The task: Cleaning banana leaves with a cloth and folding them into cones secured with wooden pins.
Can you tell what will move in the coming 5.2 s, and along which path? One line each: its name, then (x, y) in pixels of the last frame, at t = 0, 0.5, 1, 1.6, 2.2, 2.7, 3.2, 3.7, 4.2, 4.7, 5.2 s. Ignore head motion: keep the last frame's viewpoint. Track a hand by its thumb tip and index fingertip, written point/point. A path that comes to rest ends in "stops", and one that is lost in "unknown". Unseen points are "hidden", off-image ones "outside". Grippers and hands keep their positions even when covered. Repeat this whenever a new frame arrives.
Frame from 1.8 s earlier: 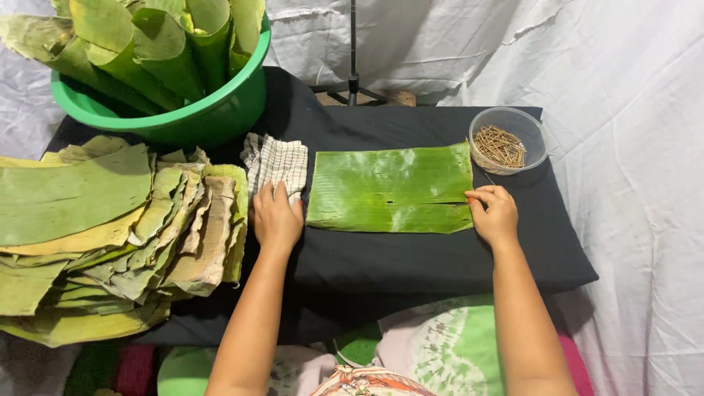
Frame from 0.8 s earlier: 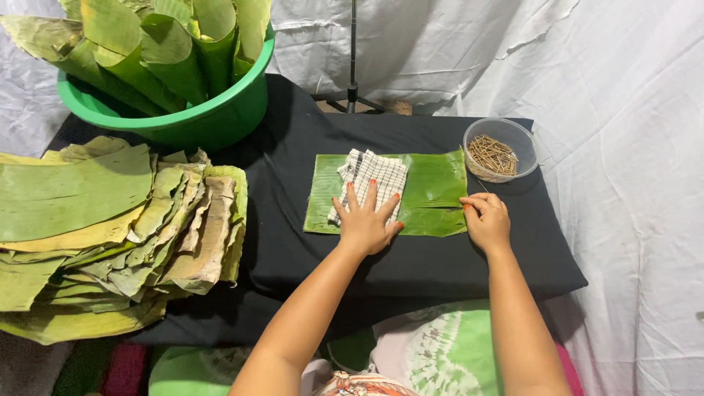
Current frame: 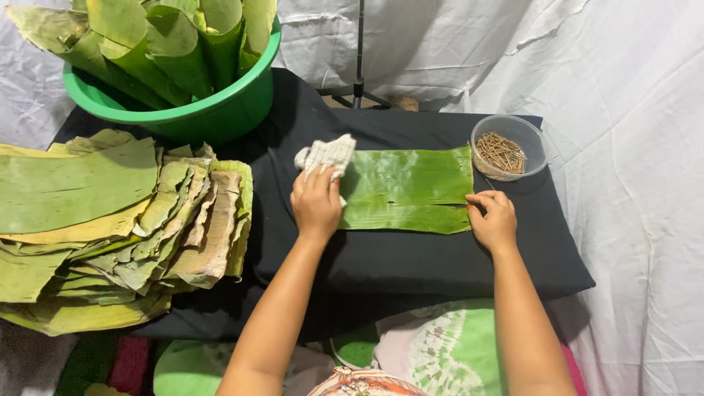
white checkered cloth: (326, 163) (381, 181) (336, 165) (367, 201) (330, 196) (371, 187) (370, 173) (332, 160) (377, 202) (352, 198) (319, 178)
left hand: (335, 184)/(332, 169) (417, 211)/(415, 185) (367, 179)/(368, 160) (397, 216)/(393, 196) (353, 203)/(352, 182) (390, 184)/(381, 165) (396, 192)/(392, 166) (342, 167)/(338, 157) (394, 202)/(385, 180) (372, 214)/(366, 189) (323, 181)/(317, 175)

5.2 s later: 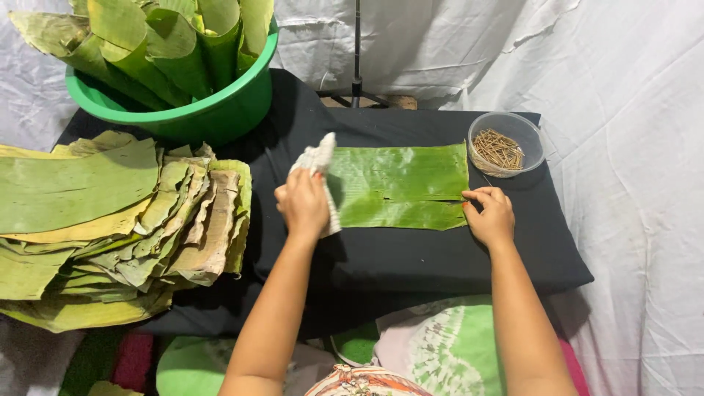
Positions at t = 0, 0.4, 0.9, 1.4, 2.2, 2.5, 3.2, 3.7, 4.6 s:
white checkered cloth: (316, 176) (377, 195) (372, 190) (417, 188) (378, 187) (411, 169) (377, 169) (405, 160) (367, 187)
left hand: (319, 178)/(313, 172) (360, 185)/(351, 165) (319, 198)/(319, 178) stops
right hand: (467, 205)/(466, 194) (467, 203)/(467, 193) (349, 195)/(359, 172) (397, 200)/(401, 178) (364, 191)/(368, 167) (391, 177)/(393, 157) (377, 170)/(371, 152) (385, 167)/(392, 144) (374, 177)/(376, 163)

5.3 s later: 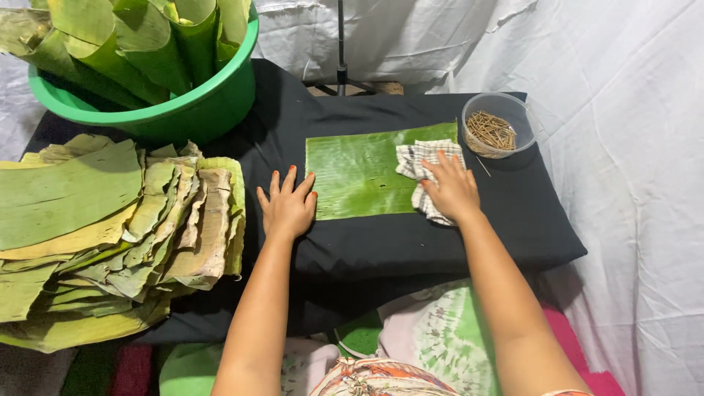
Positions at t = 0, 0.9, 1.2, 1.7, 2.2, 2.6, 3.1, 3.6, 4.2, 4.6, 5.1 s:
white checkered cloth: (431, 176) (386, 160) (427, 154) (374, 186) (408, 185) (446, 187) (525, 209) (525, 209) (525, 208) (530, 214) (530, 214)
left hand: (313, 194)/(312, 174) (313, 195)/(311, 177) (312, 195)/(310, 176) (311, 196)/(310, 177) (312, 196)/(310, 178) (311, 197)/(309, 178) (315, 200)/(312, 181) (312, 224)/(315, 199) (311, 219)/(314, 198) (306, 210)/(310, 197) (297, 201)/(304, 193)
right hand: (420, 184)/(422, 161) (367, 172)/(368, 149) (415, 162)/(414, 143) (367, 186)/(366, 167) (390, 195)/(389, 171) (444, 193)/(438, 177) (519, 206)/(524, 187) (511, 211)/(520, 191) (510, 209)/(518, 193) (475, 205)/(479, 185) (455, 220)/(463, 181)

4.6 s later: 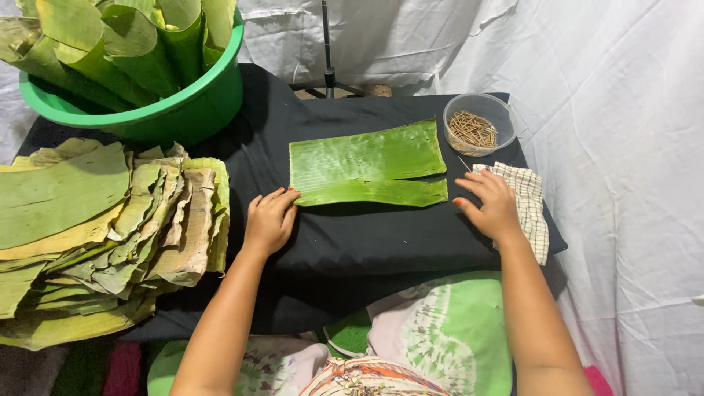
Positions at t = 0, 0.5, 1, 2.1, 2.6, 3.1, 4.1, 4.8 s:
glossy green banana leaf: (368, 166) (366, 166) (371, 173) (366, 168) (361, 175) (366, 193) (368, 189) (369, 182)
left hand: (293, 208)/(298, 194) (284, 198)/(291, 190) (284, 197)/(290, 192) (276, 188)/(284, 179) (250, 153)/(258, 144) (276, 159)/(279, 157) (333, 162)/(331, 146) (352, 149)/(351, 135)
right hand: (458, 199)/(462, 180) (439, 214)/(446, 176) (435, 214)/(439, 200) (454, 178)/(449, 174) (460, 152)/(467, 146) (437, 160)/(441, 154) (431, 152)/(435, 144) (433, 134)/(432, 120)

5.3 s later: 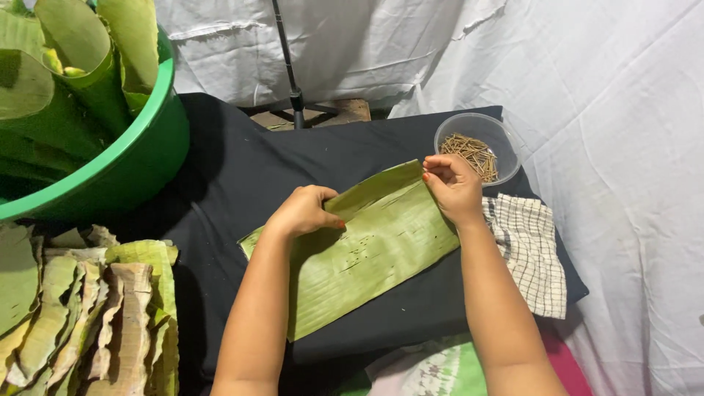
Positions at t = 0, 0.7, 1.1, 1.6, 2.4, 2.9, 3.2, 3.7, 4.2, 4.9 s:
glossy green banana leaf: (357, 246) (358, 247) (363, 244) (354, 244) (345, 225) (342, 215) (341, 218) (334, 227) stops
left hand: (341, 226)/(340, 206) (344, 228)/(346, 205) (333, 233)/(334, 210) (325, 227)/(328, 211) (319, 210)/(321, 198) (309, 199)/(324, 185) (302, 202)/(322, 188) (307, 203)/(327, 195) (290, 209)/(312, 195) (291, 204)/(308, 190)
right hand: (425, 175)/(428, 161) (428, 172)/(437, 159) (436, 167)/(445, 158) (459, 163)/(455, 156) (407, 210)/(400, 171) (429, 166)/(416, 154) (451, 156)/(429, 142) (452, 150)/(426, 152) (425, 188)/(429, 183) (455, 164)/(448, 149)

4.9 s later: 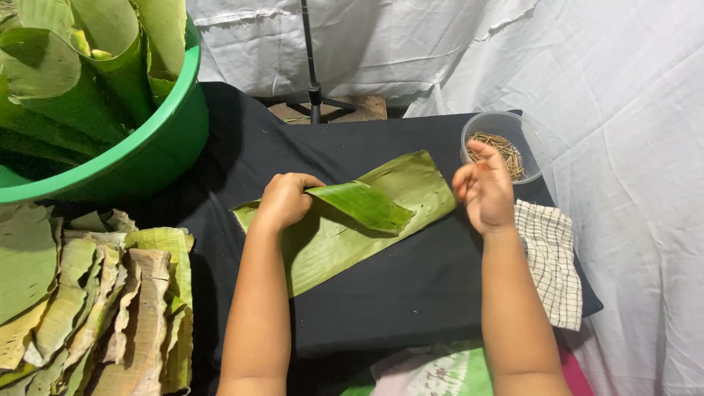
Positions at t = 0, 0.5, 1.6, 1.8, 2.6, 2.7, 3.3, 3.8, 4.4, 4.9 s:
glossy green banana leaf: (349, 223) (346, 223) (358, 210) (361, 209) (362, 213) (361, 215) (370, 208) (372, 170) (403, 185) (400, 198)
left hand: (306, 199)/(323, 185) (318, 191)/(326, 181) (329, 175)/(333, 171) (329, 174)/(334, 172) (330, 187)/(315, 156) (322, 198)/(301, 163) (300, 235)/(301, 224) (342, 156)/(320, 130) (374, 211)/(378, 172) (381, 229)/(389, 212)
right hand: (476, 166)/(468, 150) (455, 162)/(417, 173) (423, 180)/(418, 173) (419, 183)/(417, 172) (422, 192)/(411, 182) (419, 195)/(407, 183) (416, 212)/(401, 194) (407, 201)/(408, 201) (429, 200)/(426, 194) (432, 207)/(429, 201)

